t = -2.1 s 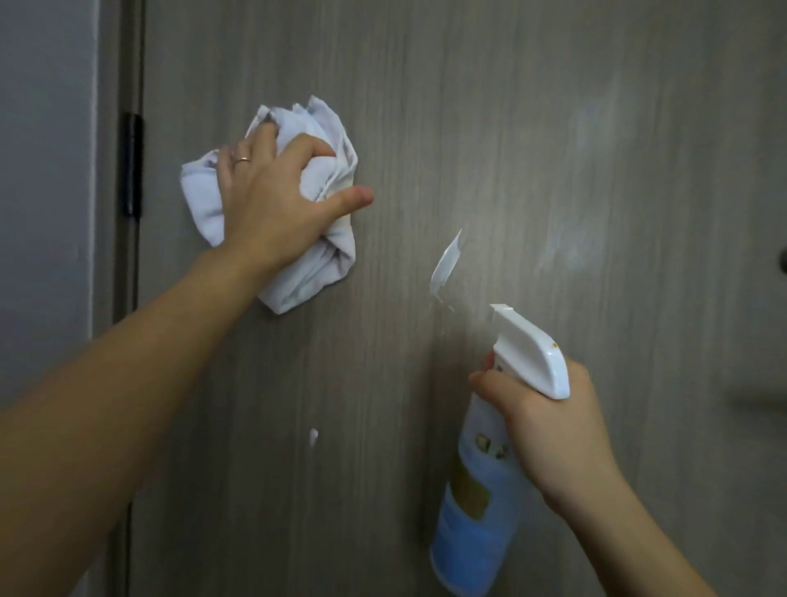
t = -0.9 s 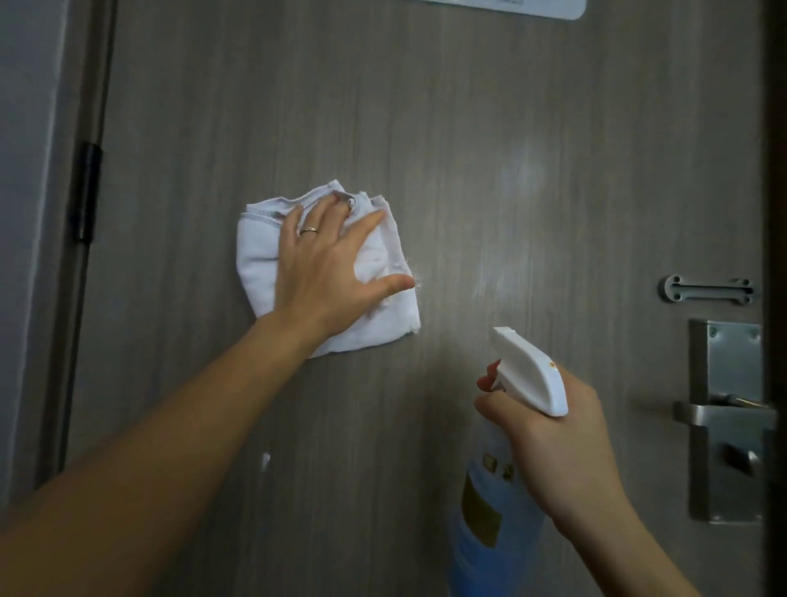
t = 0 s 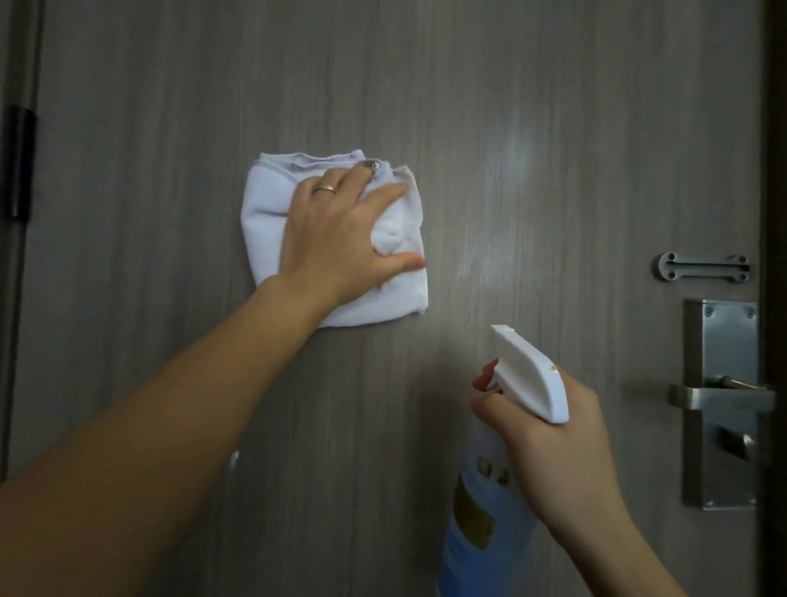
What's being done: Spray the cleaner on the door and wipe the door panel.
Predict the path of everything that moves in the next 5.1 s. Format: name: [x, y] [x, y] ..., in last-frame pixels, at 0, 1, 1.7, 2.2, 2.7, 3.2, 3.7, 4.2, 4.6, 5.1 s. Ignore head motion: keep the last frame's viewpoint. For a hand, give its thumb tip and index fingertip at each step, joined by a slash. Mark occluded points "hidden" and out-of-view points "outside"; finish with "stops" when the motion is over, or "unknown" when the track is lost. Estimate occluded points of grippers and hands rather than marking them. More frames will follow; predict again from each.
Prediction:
white cleaning cloth: [338, 240] [357, 382] [471, 270] [455, 367] [150, 256] [17, 353] [41, 389] [146, 418] [157, 459] [170, 471]
blue spray bottle with white trigger: [498, 465] [579, 523] outside outside outside outside outside outside outside outside
left hand: [417, 252]/[394, 188] [429, 422]/[423, 358] [543, 286]/[535, 256] [504, 386]/[516, 360] [222, 203]/[204, 168] [111, 297]/[97, 256] [134, 346]/[126, 306] [238, 415]/[209, 345] [251, 460]/[227, 392] [258, 450]/[238, 395]
right hand: [477, 399]/[489, 398] [561, 466]/[560, 452] [780, 535]/outside unknown

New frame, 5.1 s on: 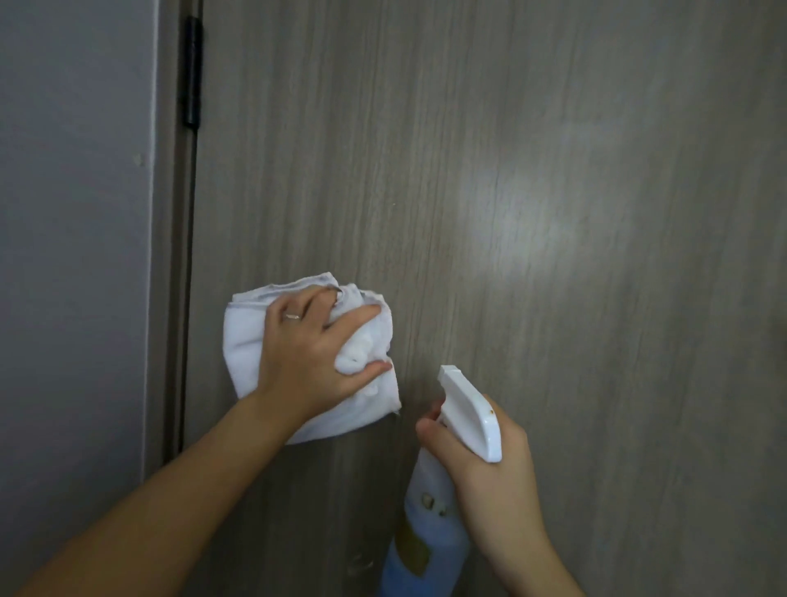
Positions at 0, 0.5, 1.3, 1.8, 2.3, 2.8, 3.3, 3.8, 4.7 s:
white cleaning cloth: [312, 357] [316, 409] [321, 446] [392, 323] [419, 393] [597, 421] [634, 433] [603, 435] [608, 547]
blue spray bottle with white trigger: [439, 484] [448, 480] [502, 492] [640, 555] outside outside outside outside outside
left hand: [384, 351]/[366, 300] [387, 408]/[372, 359] [388, 443]/[379, 407] [466, 325]/[460, 296] [495, 395]/[493, 369] [695, 439]/[687, 409] [719, 446]/[721, 410] [680, 444]/[681, 405] outside/[706, 579]
right hand: [416, 426]/[430, 426] [419, 412]/[439, 417] [497, 407]/[482, 404] [623, 467]/[598, 452] outside/[766, 583] outside outside outside outside

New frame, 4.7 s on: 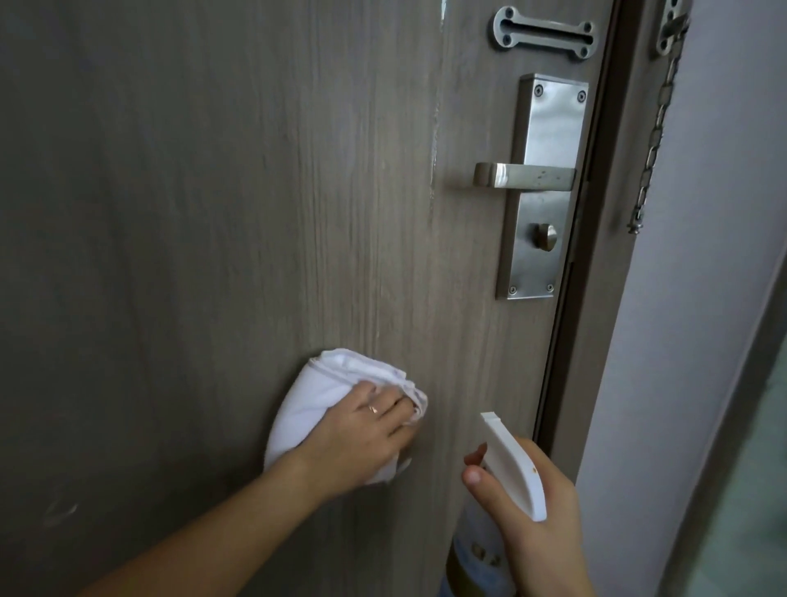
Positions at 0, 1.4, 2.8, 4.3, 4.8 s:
white cleaning cloth: [338, 409] [298, 434] [345, 398] [364, 401] [383, 516]
blue spray bottle with white trigger: [492, 517] outside [488, 568] [516, 570] [521, 589]
left hand: [391, 429]/[410, 408] [363, 446]/[367, 429] [428, 424]/[402, 374] [430, 392]/[429, 367] [430, 535]/[444, 520]
right hand: [465, 487]/[472, 460] [406, 591]/[427, 573] [447, 573]/[460, 542] [474, 566]/[495, 524] [483, 581]/[496, 552]

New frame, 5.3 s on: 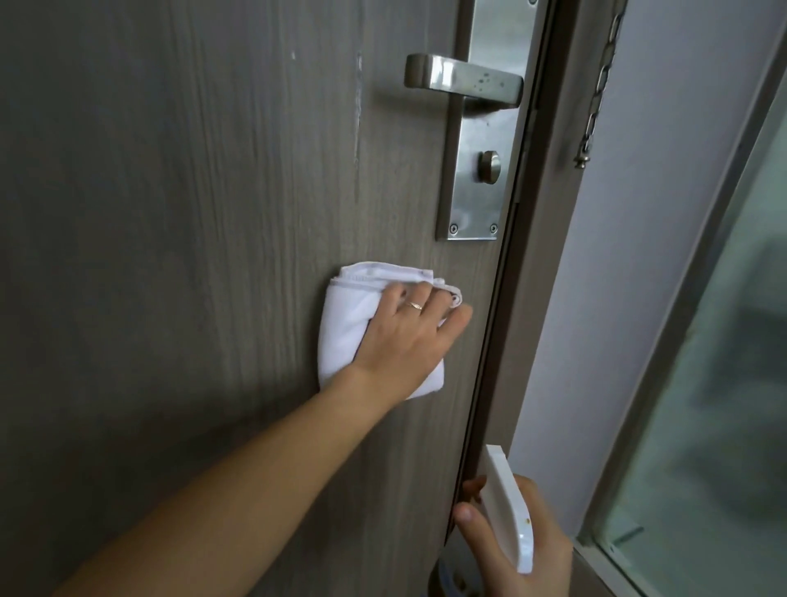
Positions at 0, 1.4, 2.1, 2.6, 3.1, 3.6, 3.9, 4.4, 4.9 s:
white cleaning cloth: [381, 325] outside outside outside outside outside outside outside outside
blue spray bottle with white trigger: [494, 532] outside outside outside outside outside outside outside outside
left hand: [433, 317]/[446, 313] outside outside outside outside outside outside outside outside
right hand: [446, 532]/[464, 488] outside outside outside outside outside outside outside outside

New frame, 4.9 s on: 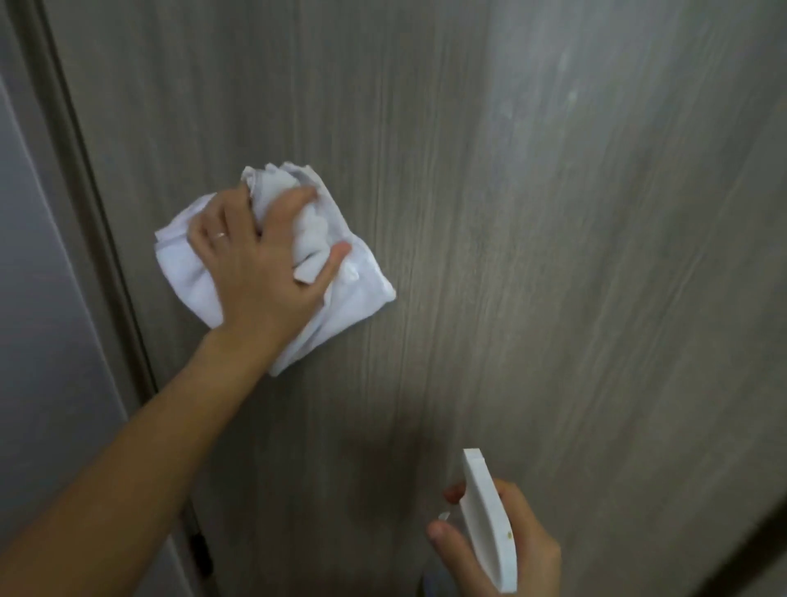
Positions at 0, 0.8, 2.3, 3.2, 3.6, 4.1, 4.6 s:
white cleaning cloth: [278, 262] [314, 392] [339, 447] [399, 508] [389, 476] [390, 547] [388, 463]
blue spray bottle with white trigger: [484, 529] [495, 543] outside outside outside outside outside
left hand: [340, 237]/[300, 188] [390, 409]/[369, 360] [404, 459]/[396, 428] [447, 537]/[472, 526] [451, 492]/[446, 467] [426, 583]/[453, 567] [453, 465]/[441, 447]
right hand: [422, 552]/[446, 501] [434, 577]/[451, 512] outside outside outside outside outside

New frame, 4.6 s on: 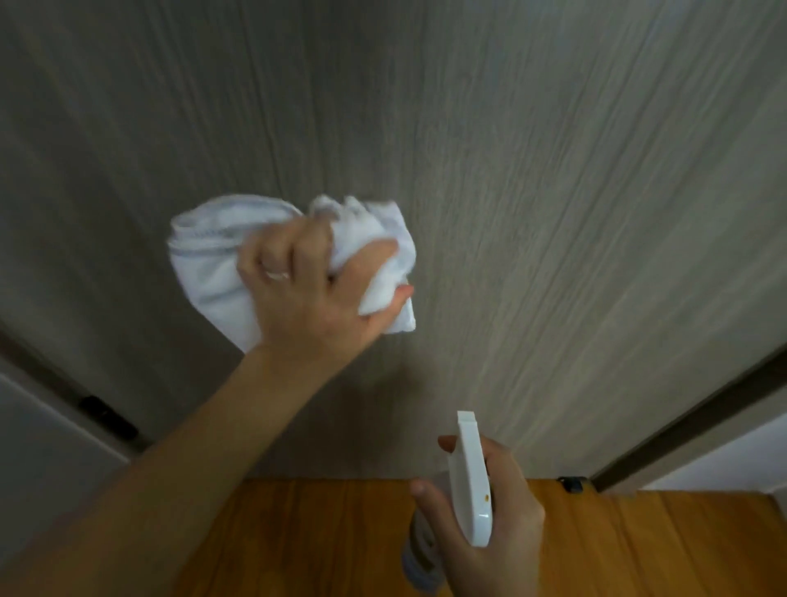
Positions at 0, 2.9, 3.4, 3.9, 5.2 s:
white cleaning cloth: [291, 266] hidden hidden hidden outside

